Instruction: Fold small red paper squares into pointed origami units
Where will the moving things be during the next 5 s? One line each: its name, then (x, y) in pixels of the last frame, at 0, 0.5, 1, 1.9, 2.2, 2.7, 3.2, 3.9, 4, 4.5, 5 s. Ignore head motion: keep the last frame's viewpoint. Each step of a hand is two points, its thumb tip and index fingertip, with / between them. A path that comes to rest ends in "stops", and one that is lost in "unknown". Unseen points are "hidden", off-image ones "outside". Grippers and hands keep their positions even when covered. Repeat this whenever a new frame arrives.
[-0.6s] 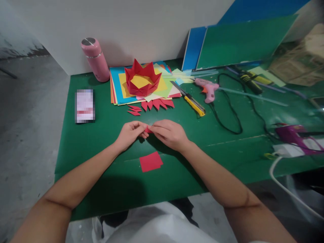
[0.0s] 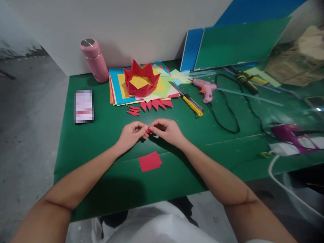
folded red paper unit: (149, 130) (151, 132) (151, 133) (151, 134) (150, 134) (151, 135) (150, 132) (152, 129) (152, 127) stops
right hand: (149, 128)/(151, 130) (150, 128)/(151, 131) (149, 129)/(152, 133) (150, 131)/(152, 133) (150, 132)/(151, 134) (149, 133)/(153, 135) (150, 130)/(152, 133) (151, 128)/(151, 125) (152, 127)/(150, 118) (150, 130)/(147, 131) (150, 130)/(150, 131)

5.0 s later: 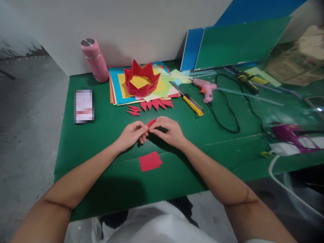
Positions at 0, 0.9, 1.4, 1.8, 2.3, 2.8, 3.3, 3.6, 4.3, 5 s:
left hand: (151, 126)/(146, 131) (150, 131)/(149, 134) (149, 130)/(147, 134) (150, 133)/(147, 134) (147, 135)/(148, 132) (149, 133)/(147, 131) (150, 129)/(149, 129) (101, 99)/(94, 94) (151, 131)/(153, 126) (148, 129)/(148, 129)
right hand: (150, 130)/(150, 131) (149, 129)/(152, 128) (149, 128)/(158, 124) (150, 128)/(159, 124) (150, 128)/(152, 119) (150, 128)/(153, 124) (150, 129)/(153, 125) (151, 126)/(153, 122) (151, 126)/(153, 123) (150, 128)/(154, 125)

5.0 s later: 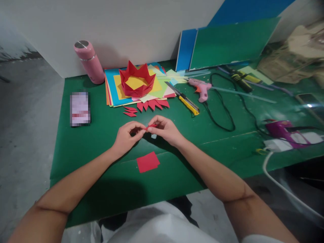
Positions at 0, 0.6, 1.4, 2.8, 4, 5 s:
folded red paper unit: (151, 126) (149, 129) (148, 131) (144, 132) (145, 128) (147, 132)
right hand: (147, 130)/(151, 126) (145, 132)/(147, 130) (143, 132)/(147, 132) (143, 133)/(146, 136) (143, 132)/(149, 133) (146, 129)/(148, 132)

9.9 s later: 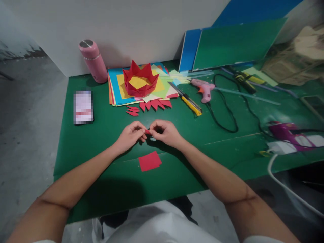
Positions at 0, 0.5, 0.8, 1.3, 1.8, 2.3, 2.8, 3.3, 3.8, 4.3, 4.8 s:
folded red paper unit: (148, 132) (149, 133) (150, 128) (150, 127) (149, 125) (148, 127) (149, 128) (149, 128) (151, 128) stops
right hand: (150, 131)/(151, 133) (148, 131)/(149, 133) (152, 123)/(151, 127) (151, 127)/(149, 122) (149, 130)/(146, 132) (148, 129)/(148, 132) (148, 131)/(149, 132) (149, 131)/(152, 129) stops

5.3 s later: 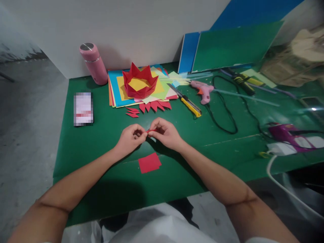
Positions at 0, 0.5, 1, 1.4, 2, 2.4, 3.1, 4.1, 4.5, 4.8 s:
folded red paper unit: (151, 131) (150, 130) (149, 130) (147, 126) (134, 118) (133, 118) hidden (133, 117) stops
red paper square: (149, 163) (149, 163) (149, 163) (149, 163) (149, 163) (146, 155) (145, 152) (144, 130) (138, 123) (145, 128)
red paper square: (151, 163) (151, 163) (151, 163) (151, 163) (151, 163) (148, 157) (147, 154) (145, 145) (145, 155) (145, 155)
left hand: (148, 134)/(144, 135) (149, 130)/(145, 132) (149, 132)/(142, 134) (147, 129)/(141, 132) (134, 120)/(134, 120) (129, 117)/(131, 117) (139, 126)/(143, 121) (148, 130)/(144, 128) (139, 120)/(136, 117) (146, 127)/(143, 120)
right hand: (148, 133)/(152, 130) (148, 131)/(149, 132) (147, 133)/(148, 133) (151, 124)/(149, 129) (147, 147)/(145, 132) (146, 154)/(144, 148) (146, 152)/(142, 148) (156, 121)/(149, 121) (151, 141)/(149, 147) (147, 141)/(149, 127)

